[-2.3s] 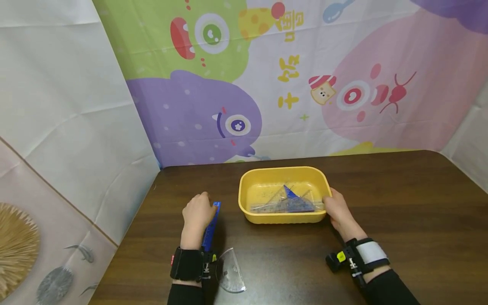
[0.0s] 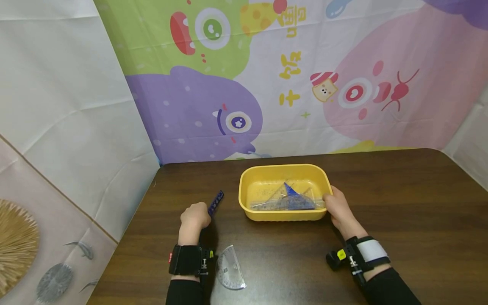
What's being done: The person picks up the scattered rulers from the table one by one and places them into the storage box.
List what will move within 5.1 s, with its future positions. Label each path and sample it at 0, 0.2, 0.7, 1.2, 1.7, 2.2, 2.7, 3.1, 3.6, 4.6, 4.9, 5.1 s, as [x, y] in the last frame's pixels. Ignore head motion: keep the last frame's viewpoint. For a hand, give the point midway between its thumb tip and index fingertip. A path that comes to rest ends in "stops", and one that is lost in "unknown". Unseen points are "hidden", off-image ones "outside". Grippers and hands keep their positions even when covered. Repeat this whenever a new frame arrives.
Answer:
blue straight ruler: [208, 213] [207, 202] [222, 188] [241, 184] [261, 195] [272, 204] [282, 206] stops
clear plastic protractor: [230, 269] [230, 269] [230, 269] [230, 269] [230, 269] [230, 269] [230, 269] [230, 269] [230, 269] [235, 276] stops
left hand: [206, 213] [204, 204] [220, 188] [234, 185] [254, 194] [261, 201] [273, 207] [267, 209] [259, 200] [234, 266] stops

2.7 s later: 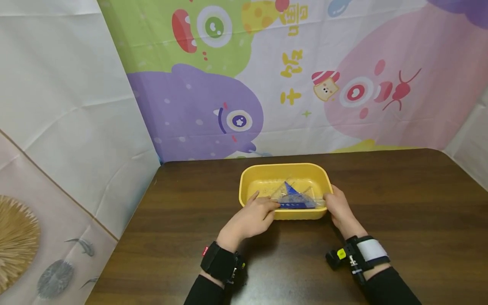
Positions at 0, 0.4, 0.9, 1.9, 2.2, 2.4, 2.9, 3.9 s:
clear plastic protractor: [235, 271] [235, 271] [235, 271] [235, 273] [236, 273] [238, 272] [250, 265] [286, 195]
left hand: [273, 205] [267, 208] [260, 199] [234, 264] [235, 264] [235, 264] [241, 250] [276, 188]

